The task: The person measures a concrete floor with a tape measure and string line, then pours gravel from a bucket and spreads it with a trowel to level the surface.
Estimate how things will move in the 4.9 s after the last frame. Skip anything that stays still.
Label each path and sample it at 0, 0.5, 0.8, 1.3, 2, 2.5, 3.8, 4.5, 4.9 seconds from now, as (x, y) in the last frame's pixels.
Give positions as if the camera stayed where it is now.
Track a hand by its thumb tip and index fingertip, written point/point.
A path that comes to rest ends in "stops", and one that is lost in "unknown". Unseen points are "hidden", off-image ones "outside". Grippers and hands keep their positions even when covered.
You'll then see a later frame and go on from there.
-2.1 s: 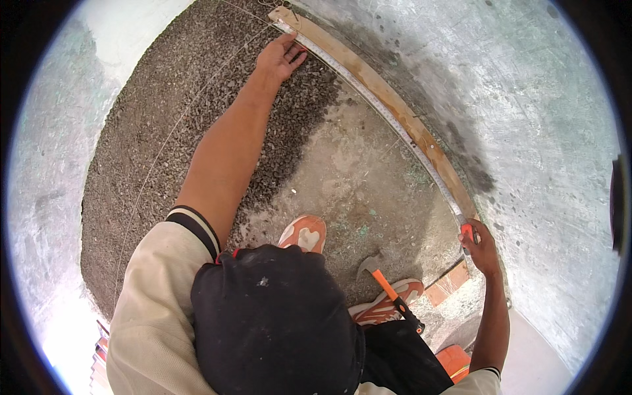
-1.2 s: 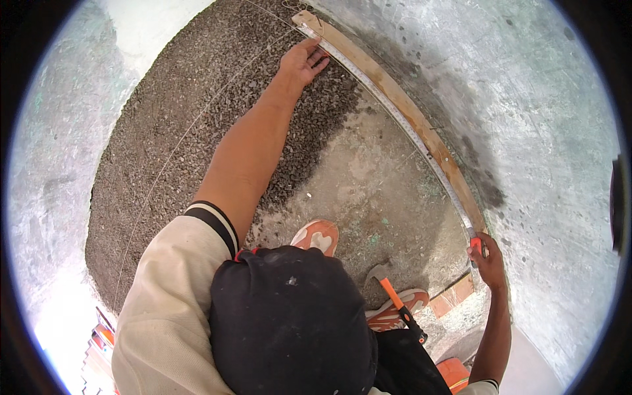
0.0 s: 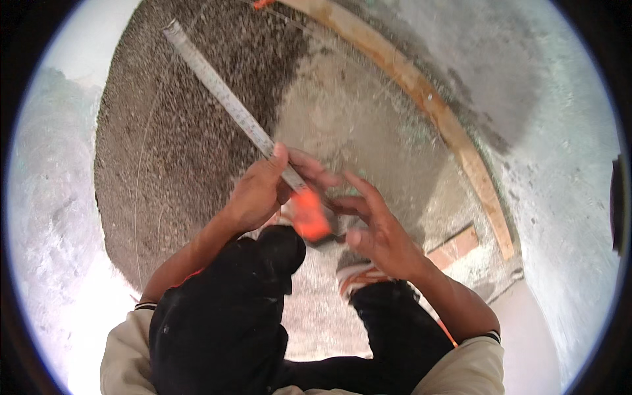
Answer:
orange and black tape measure: (312, 216) (177, 335) (239, 391) outside outside outside (194, 352) (193, 347) (208, 355)
claw hammer with orange and black handle: (392, 248) (393, 242) (388, 260) (404, 368) outside outside (164, 316) stops
left hand: (275, 137)/(317, 157) (157, 296)/(181, 314) (222, 371)/(240, 379) outside outside outside (188, 345)/(191, 345) (187, 342)/(190, 341) (204, 351)/(206, 349)
right hand: (344, 236)/(351, 190) (384, 246)/(393, 243) (372, 266)/(386, 260) (396, 367)/(406, 368) outside outside (167, 324)/(165, 322) (169, 333)/(171, 331) (151, 315)/(152, 314)

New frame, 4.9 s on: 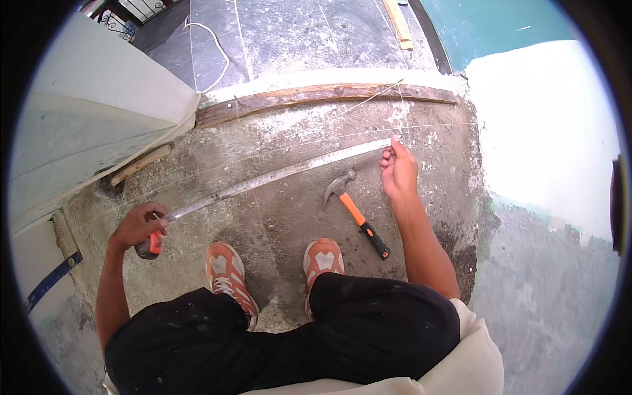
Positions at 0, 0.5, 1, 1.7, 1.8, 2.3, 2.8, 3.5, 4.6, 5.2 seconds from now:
orange and black tape measure: (150, 245) (153, 223) (159, 218) (142, 305) (142, 309) (145, 308) (150, 307) stops
left hand: (163, 224)/(164, 219) (168, 196)/(164, 208) (174, 190)/(168, 202) (150, 286)/(149, 294) (151, 293)/(150, 300) (153, 294)/(152, 302) (155, 294)/(154, 302) stops
right hand: (396, 137)/(393, 145) (398, 135)/(396, 137) (399, 135)/(398, 138) (425, 103)/(423, 106) (419, 101)/(418, 106) (417, 91)/(417, 97) (413, 83)/(408, 83) (412, 84)/(406, 83) (409, 76)/(415, 83) (408, 80)/(414, 78)

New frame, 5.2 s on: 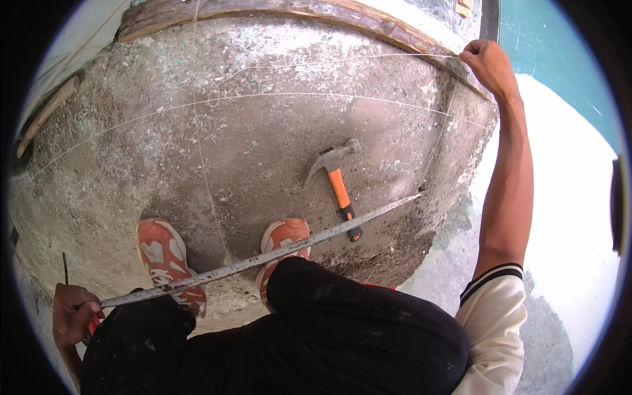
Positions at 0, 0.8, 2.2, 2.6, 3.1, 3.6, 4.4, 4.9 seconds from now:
orange and black tape measure: (93, 325) (93, 324) (62, 218) (64, 214) (67, 213) (72, 209) (77, 212) (76, 206)
left hand: (93, 306)/(96, 314) (93, 307)/(95, 313) (71, 168)/(69, 186) (75, 163)/(70, 181) (80, 161)/(75, 178) (83, 155)/(75, 169) (86, 158)/(78, 169) (86, 150)/(81, 158)
right hand: (465, 54)/(469, 55) (461, 53)/(465, 58) (426, 112)/(419, 113) stops

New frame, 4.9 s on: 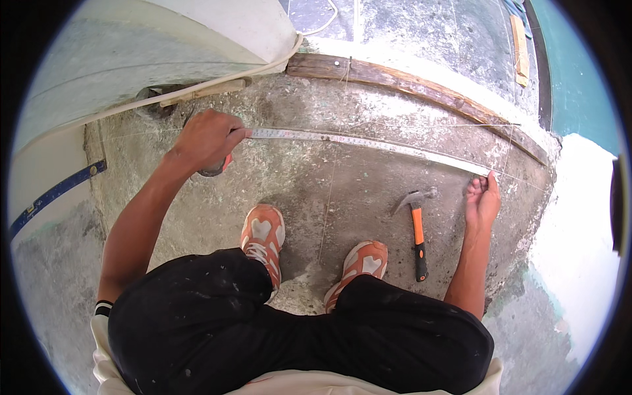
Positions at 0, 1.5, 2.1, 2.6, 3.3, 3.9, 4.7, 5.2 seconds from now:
orange and black tape measure: (218, 164) (215, 162) (216, 162) (177, 214) (176, 243) (177, 244) (179, 234) (190, 180)
left hand: (246, 132)/(235, 136) (243, 131)/(230, 136) (248, 129)/(236, 134) (204, 194)/(204, 196) (203, 227)/(202, 226) (205, 228)/(205, 227) (207, 217)/(206, 216) (220, 158)/(216, 164)
right hand: (493, 172)/(487, 176) (492, 172)/(486, 175) (496, 173)/(489, 175) (457, 116)/(457, 125) (355, 60)/(365, 61) (352, 56)/(366, 61) (354, 59)/(366, 61) (515, 173)/(497, 181)

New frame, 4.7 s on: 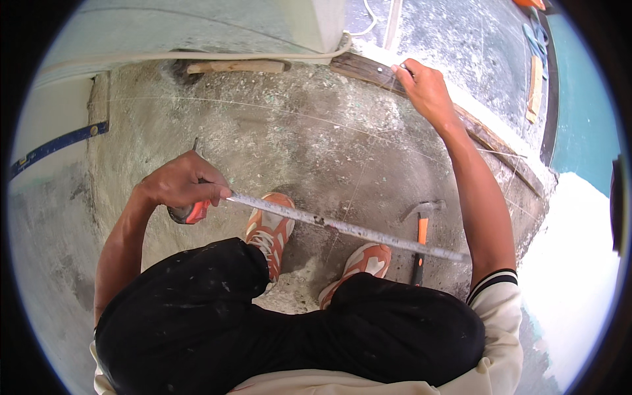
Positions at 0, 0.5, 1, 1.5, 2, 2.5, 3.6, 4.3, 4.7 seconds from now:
orange and black tape measure: (190, 210) (208, 155) (220, 154) (230, 137) (227, 141) (229, 141) (234, 138) stops
left hand: (224, 197)/(222, 196) (245, 138)/(237, 143) (258, 139)/(242, 148) (267, 122)/(253, 131) (264, 124)/(247, 132) (266, 124)/(250, 131) (272, 119)/(254, 126) (278, 121)/(261, 129) (278, 119)/(263, 124)
right hand: (394, 70)/(403, 74) (520, 198)/(503, 203) (423, 238)/(432, 238) (488, 204)/(478, 200) (490, 195)/(482, 190) (491, 192)/(484, 189) stops

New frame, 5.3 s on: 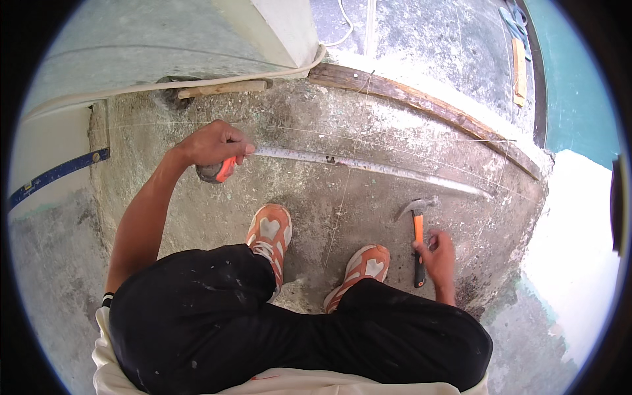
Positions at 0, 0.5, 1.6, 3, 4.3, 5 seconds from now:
orange and black tape measure: (217, 170) (259, 231) (258, 246) (234, 202) (223, 162) (228, 156)
claw hammer with orange and black handle: (419, 237) (435, 214) (417, 125) (422, 246) stops
left hand: (249, 151)/(241, 157) (296, 216)/(298, 223) (295, 238)/(289, 247) (270, 188)/(271, 194) (253, 140)/(245, 148) (258, 135)/(248, 140)
right hand: (422, 242)/(432, 236) (438, 222)/(433, 215) (418, 119)/(407, 114) (420, 254)/(428, 245) (484, 185)/(480, 183) (485, 184)/(482, 183)

